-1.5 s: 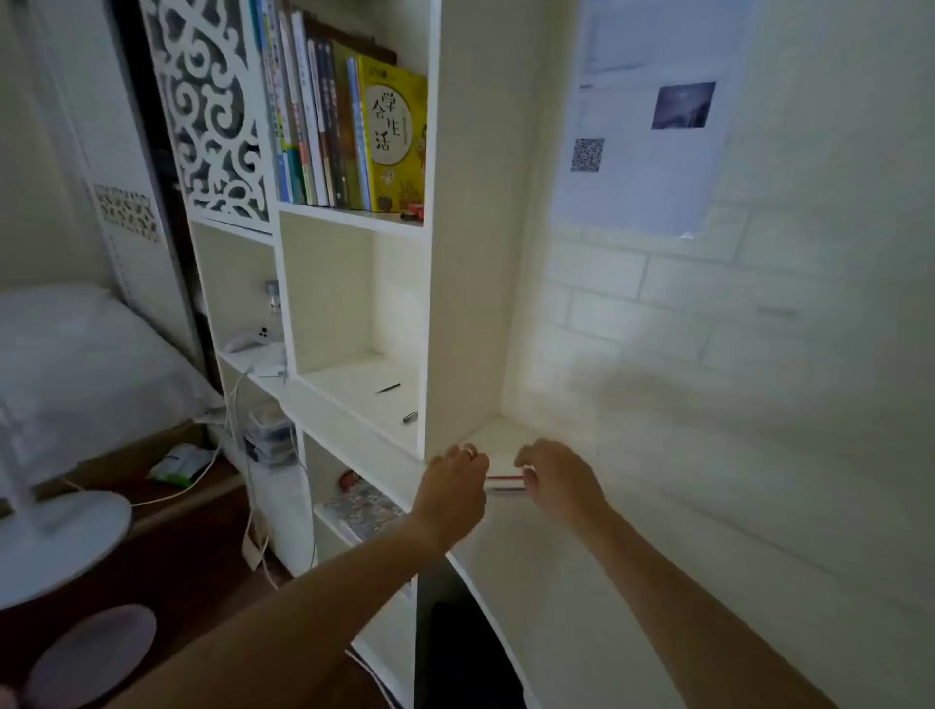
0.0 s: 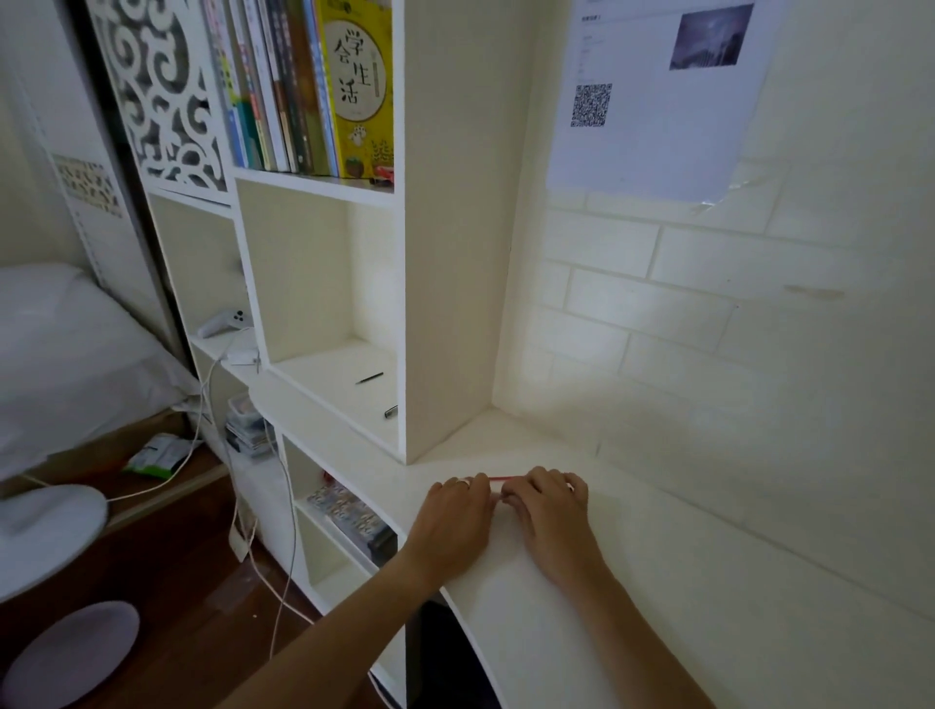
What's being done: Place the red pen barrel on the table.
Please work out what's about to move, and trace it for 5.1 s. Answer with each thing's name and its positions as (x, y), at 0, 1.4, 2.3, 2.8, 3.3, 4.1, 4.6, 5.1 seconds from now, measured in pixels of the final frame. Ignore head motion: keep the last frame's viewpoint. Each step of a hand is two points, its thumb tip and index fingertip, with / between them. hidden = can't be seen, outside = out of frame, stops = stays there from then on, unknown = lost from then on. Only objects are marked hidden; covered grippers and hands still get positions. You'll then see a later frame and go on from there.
blue pen cap: hidden (588, 511) (576, 507) hidden hidden (517, 491) stops
left hand: (489, 487)/(484, 501) (432, 464)/(432, 461) (485, 499)/(498, 486) (486, 505)/(492, 497) (481, 507)/(490, 497) (483, 511)/(493, 500) (487, 510)/(496, 498) (477, 509)/(493, 511)
right hand: (516, 491)/(506, 494) (516, 493)/(505, 487) (508, 496)/(503, 493) (511, 497)/(500, 492) (524, 492)/(511, 484) (530, 484)/(525, 501) stops

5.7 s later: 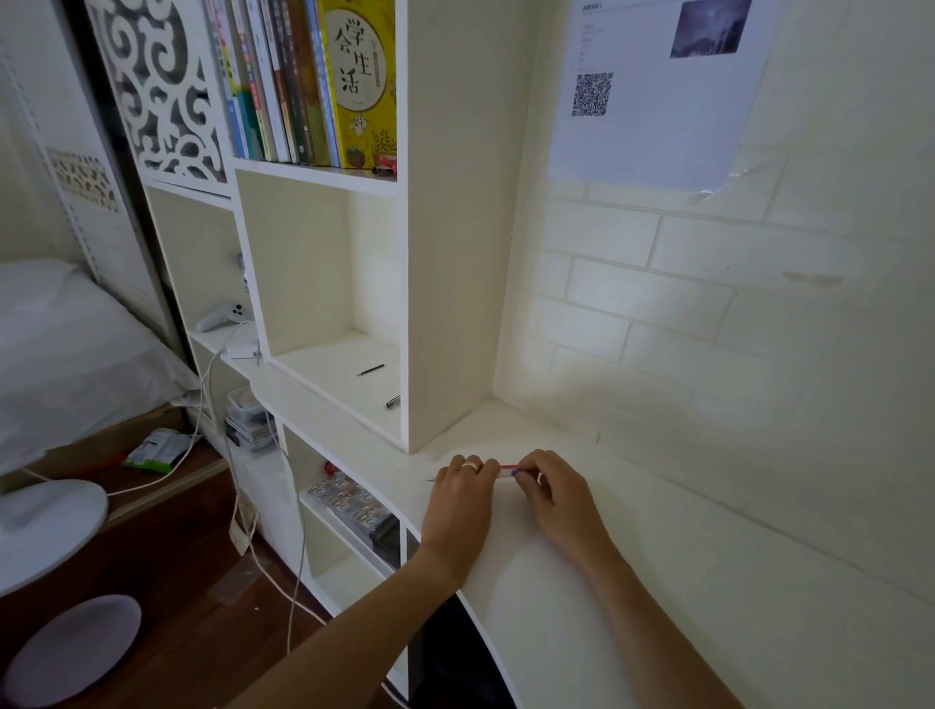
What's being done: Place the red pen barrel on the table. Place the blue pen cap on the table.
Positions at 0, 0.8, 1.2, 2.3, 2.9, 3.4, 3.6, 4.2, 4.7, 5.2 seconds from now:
blue pen cap: (516, 472) (520, 475) (520, 477) (549, 460) (513, 440) (506, 439) stops
right hand: (523, 473)/(521, 483) (532, 467)/(529, 489) (531, 471)/(529, 490) (557, 470)/(547, 459) (512, 441)/(509, 441) (510, 443)/(502, 442) (510, 444)/(504, 441) (528, 477)/(521, 479) (532, 482)/(528, 481) (547, 477)/(538, 479)

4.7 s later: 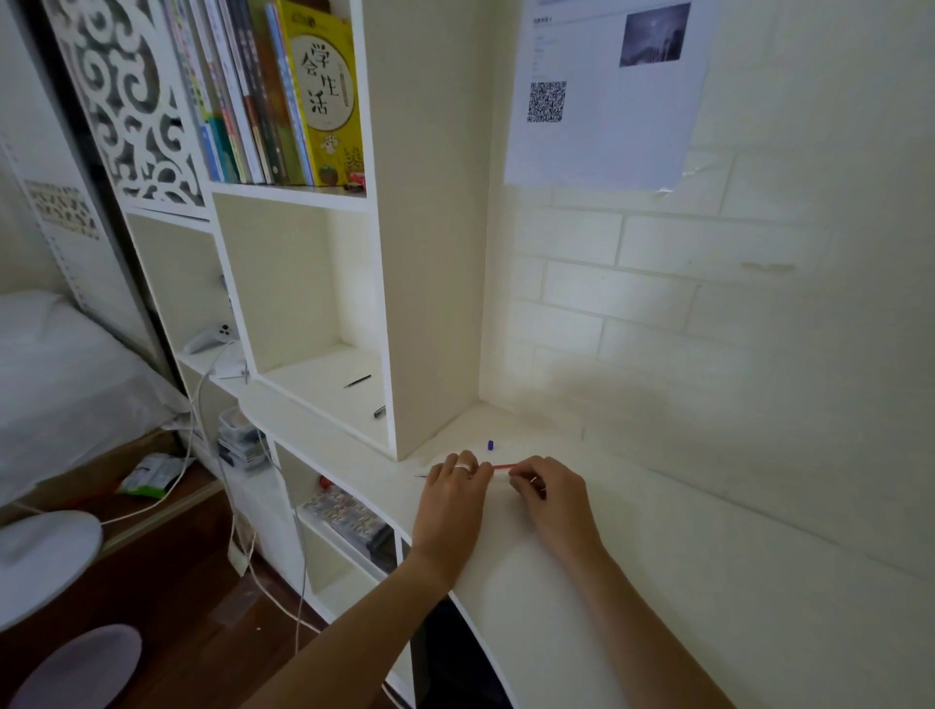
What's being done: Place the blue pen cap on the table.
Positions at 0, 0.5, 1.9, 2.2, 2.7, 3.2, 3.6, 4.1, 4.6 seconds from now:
black ink refill: hidden (499, 476) (491, 451) stops
left hand: (477, 491)/(485, 481) (473, 487)/(483, 478) (458, 490)/(476, 482) (456, 488)/(472, 479) (460, 487)/(473, 468) (454, 484)/(474, 469) (463, 482)/(483, 469) stops
right hand: (518, 480)/(514, 479) (532, 474)/(524, 476) (533, 445)/(521, 441) (518, 456)/(503, 457) (547, 468)/(536, 469) (532, 463)/(524, 468) (510, 470)/(499, 460) (519, 471)/(505, 449) (523, 468)/(518, 464)

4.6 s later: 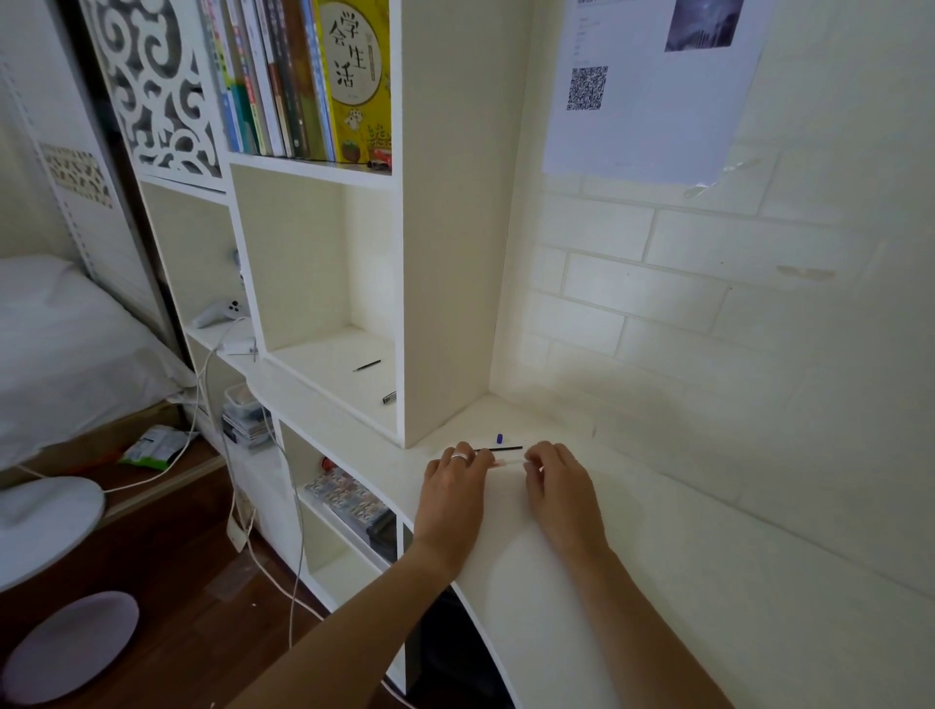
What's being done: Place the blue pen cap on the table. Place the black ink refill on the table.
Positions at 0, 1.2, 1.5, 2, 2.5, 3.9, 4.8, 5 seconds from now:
blue pen cap: (500, 437) (500, 437) (500, 437) (511, 441) (522, 444) (504, 468) stops
left hand: (476, 475)/(489, 464) (464, 481)/(480, 472) (450, 482)/(465, 473) (452, 476)/(466, 466) (451, 476)/(470, 464) (472, 476)/(490, 467) stops
right hand: (534, 464)/(528, 459) (515, 475)/(503, 470) (513, 456)/(508, 461) (501, 427)/(503, 420) (508, 438)/(501, 439) (508, 469)/(505, 467) (518, 456)/(509, 479) (515, 462)/(510, 481)

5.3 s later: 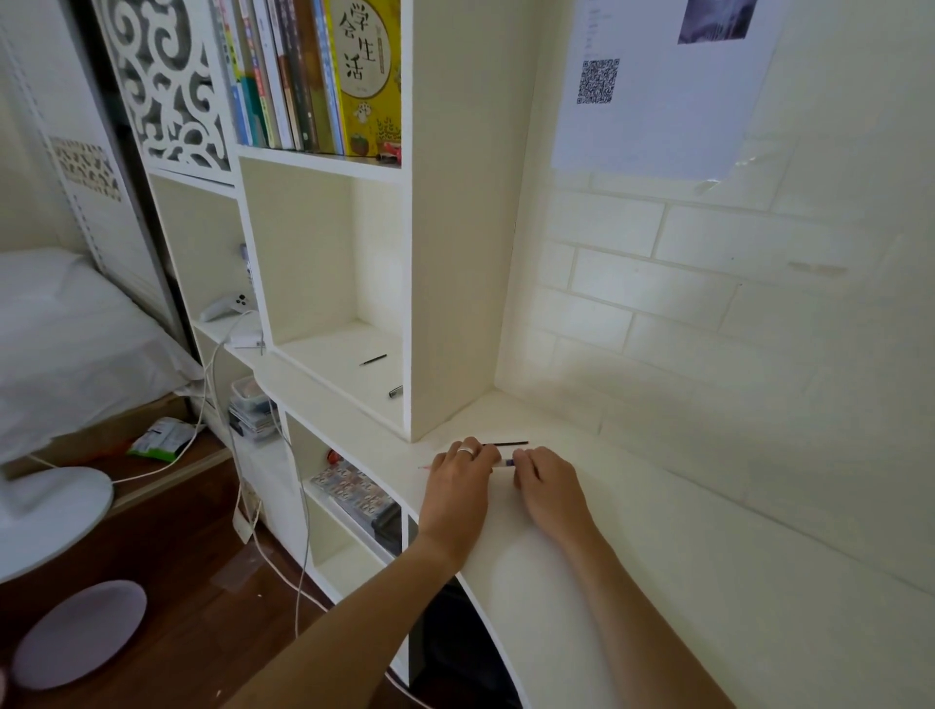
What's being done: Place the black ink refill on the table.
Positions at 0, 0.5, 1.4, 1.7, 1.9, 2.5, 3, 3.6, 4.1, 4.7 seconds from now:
clear pen barrel: (500, 462) (498, 464) (500, 472) (507, 460) (508, 463) (497, 458) (514, 440) (497, 449) (495, 449) (500, 457)
left hand: (482, 472)/(496, 465) (479, 473)/(492, 468) (475, 474)/(492, 474) (491, 474)/(494, 461) (480, 483)/(491, 477) (477, 472)/(487, 443) (434, 455)/(449, 443) (432, 454)/(457, 445) (448, 452)/(468, 448) (457, 456)/(473, 452)
right hand: (522, 453)/(515, 478) (521, 454)/(515, 474) (520, 460)/(515, 485) (532, 452)/(531, 474) (532, 453)/(532, 474) (517, 461)/(506, 457) (559, 456)/(549, 461) (545, 454)/(535, 457) (537, 455)/(527, 454) (544, 462)/(528, 459)

